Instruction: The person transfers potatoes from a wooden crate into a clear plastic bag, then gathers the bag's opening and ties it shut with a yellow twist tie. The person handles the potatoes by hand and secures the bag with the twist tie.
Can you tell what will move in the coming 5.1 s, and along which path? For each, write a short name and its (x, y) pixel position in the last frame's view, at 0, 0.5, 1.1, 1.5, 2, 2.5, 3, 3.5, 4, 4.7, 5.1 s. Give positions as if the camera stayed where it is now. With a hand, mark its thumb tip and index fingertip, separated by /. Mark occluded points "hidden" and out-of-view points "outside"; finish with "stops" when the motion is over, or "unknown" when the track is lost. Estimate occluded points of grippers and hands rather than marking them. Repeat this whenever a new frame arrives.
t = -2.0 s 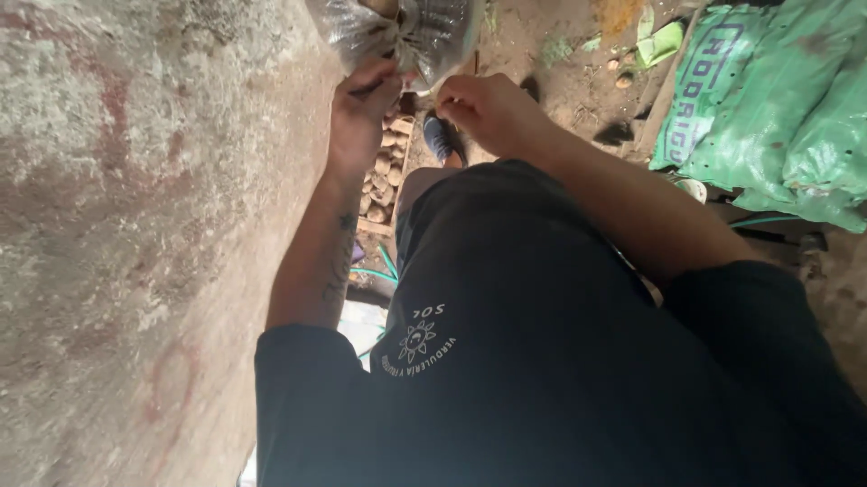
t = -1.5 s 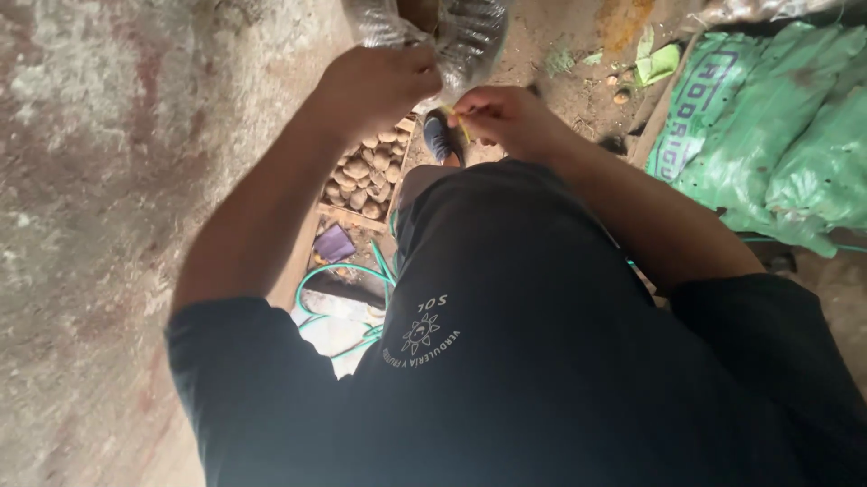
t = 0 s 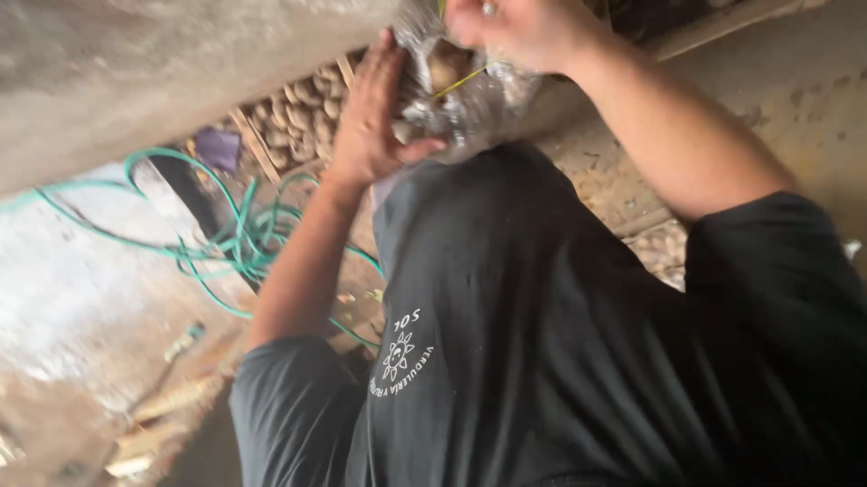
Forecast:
clear plastic bag of potatoes: (454, 88) (465, 84) (460, 83) (449, 72) (450, 79) (434, 76) (431, 79) (426, 93) (407, 74) (394, 80) (404, 80)
yellow twist tie: (461, 81) (472, 62) (447, 67) (445, 45) (415, 41) (400, 33) (390, 91) (404, 88) (405, 92) (404, 89) (405, 99)
left hand: (447, 145)/(403, 55) (403, 64)/(402, 64) (423, 55)/(417, 46) (399, 28)/(404, 35) (388, 61)/(386, 62) (353, 56)/(360, 62) (366, 77)/(351, 67) (366, 83)/(373, 83) (382, 76)/(383, 71) (382, 82)/(384, 75) (378, 74)/(381, 73)
right hand: (479, 28)/(483, 28) (492, 46)/(509, 54) (447, 57)/(438, 26) (462, 21)/(460, 31) outside outside (406, 0)/(420, 22) (440, 58)/(449, 73) (395, 52)/(395, 44) (385, 59)/(381, 55) (399, 72)/(393, 76)

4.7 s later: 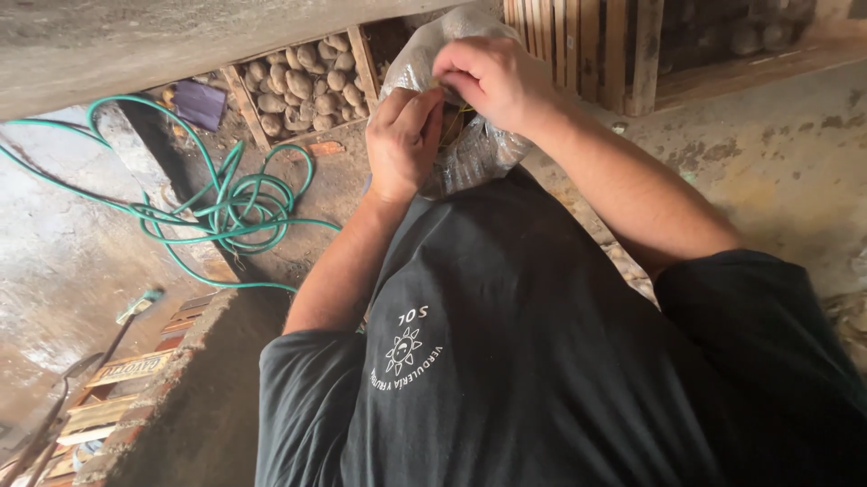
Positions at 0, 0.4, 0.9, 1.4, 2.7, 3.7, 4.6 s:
clear plastic bag of potatoes: (458, 108) (464, 110) (473, 107) (481, 103) (515, 107) (555, 80) (545, 63)
yellow twist tie: (458, 111) (456, 121) (457, 89) (466, 82) (546, 99) (637, 123) (561, 101)
left hand: (436, 101)/(440, 95) (436, 94)/(438, 93) (433, 98)/(427, 89) (441, 79)/(440, 70) (518, 111)/(504, 121) (556, 119)/(574, 77) (520, 95)/(536, 48)
right hand: (441, 76)/(441, 74) (453, 90)/(445, 94) (436, 69)/(430, 71) (440, 61)/(436, 68) (559, 38)/(540, 55) (611, 117)/(587, 144) (606, 89)/(614, 130)

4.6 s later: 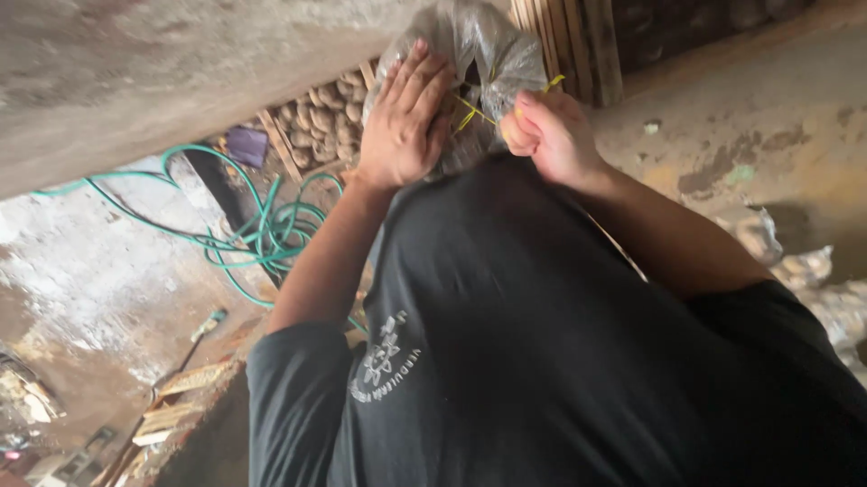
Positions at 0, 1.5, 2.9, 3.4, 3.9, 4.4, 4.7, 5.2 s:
clear plastic bag of potatoes: (463, 81) (465, 113) (451, 103) (455, 103) (452, 101) (459, 89) (451, 76) (444, 84)
yellow twist tie: (482, 114) (478, 128) (454, 135) (454, 135) (448, 134) (458, 113) (452, 92) (441, 118)
left hand: (446, 113)/(451, 69) (469, 124)/(462, 125) (457, 119)/(452, 113) (460, 117)/(451, 111) (456, 120)/(449, 111) (457, 117)/(445, 117) (436, 131)/(451, 103) (442, 84)/(439, 94)
right hand: (523, 98)/(540, 135) (482, 120)/(499, 132) (478, 125)/(478, 134) (468, 128)/(473, 143) (462, 129)/(465, 137) (461, 132)/(452, 118) (455, 98)/(460, 118) (450, 98)/(453, 114)

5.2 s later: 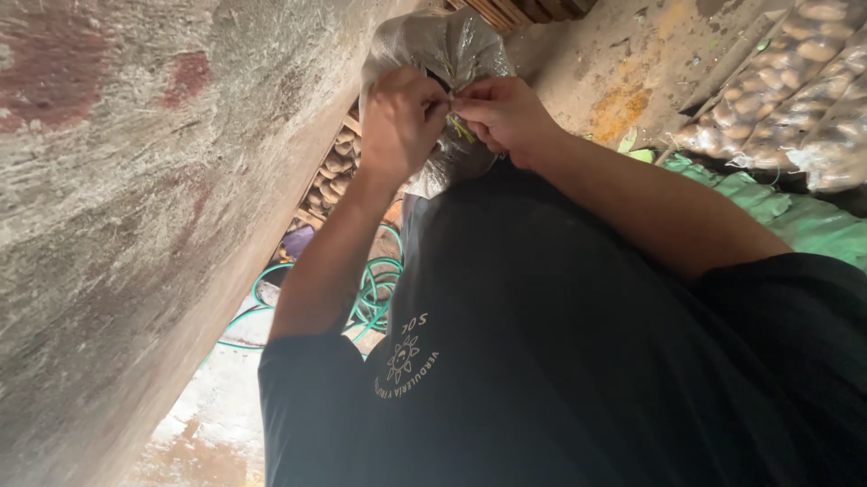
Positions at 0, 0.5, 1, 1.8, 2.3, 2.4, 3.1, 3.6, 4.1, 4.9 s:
clear plastic bag of potatoes: (440, 95) (442, 110) (441, 124) (443, 128) (432, 129) (428, 126) (461, 146) (458, 130) (455, 126) (451, 123)
yellow twist tie: (457, 124) (442, 97) (460, 132) (458, 132) (434, 130) (428, 126) (446, 112) (458, 103) (456, 114) (451, 108)
left hand: (439, 97)/(443, 107) (414, 101)/(416, 91) (409, 115)/(408, 109) (416, 107)/(420, 116) (429, 60)/(395, 106) (368, 36)/(363, 57) (460, 127)/(440, 123) (410, 104)/(410, 77) (430, 111)/(421, 91) (414, 84)/(415, 80)
right hand: (452, 102)/(464, 113) (437, 106)/(441, 91) (441, 95)/(440, 94) (446, 88)/(442, 85) (414, 113)/(431, 113) (429, 67)/(429, 100) unknown

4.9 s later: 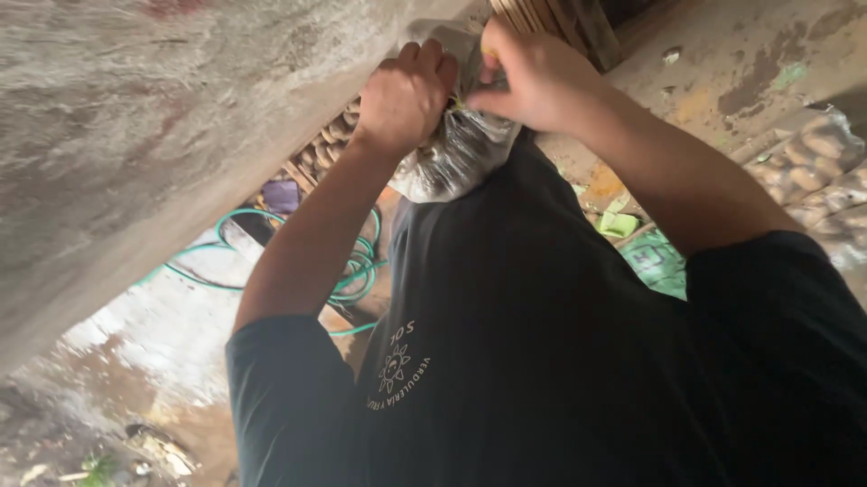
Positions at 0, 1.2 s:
clear plastic bag of potatoes: (454, 119) (434, 125)
yellow twist tie: (458, 104) (425, 97)
left hand: (432, 70)/(434, 66) (417, 106)/(404, 67)
right hand: (476, 102)/(493, 65) (434, 64)/(436, 84)

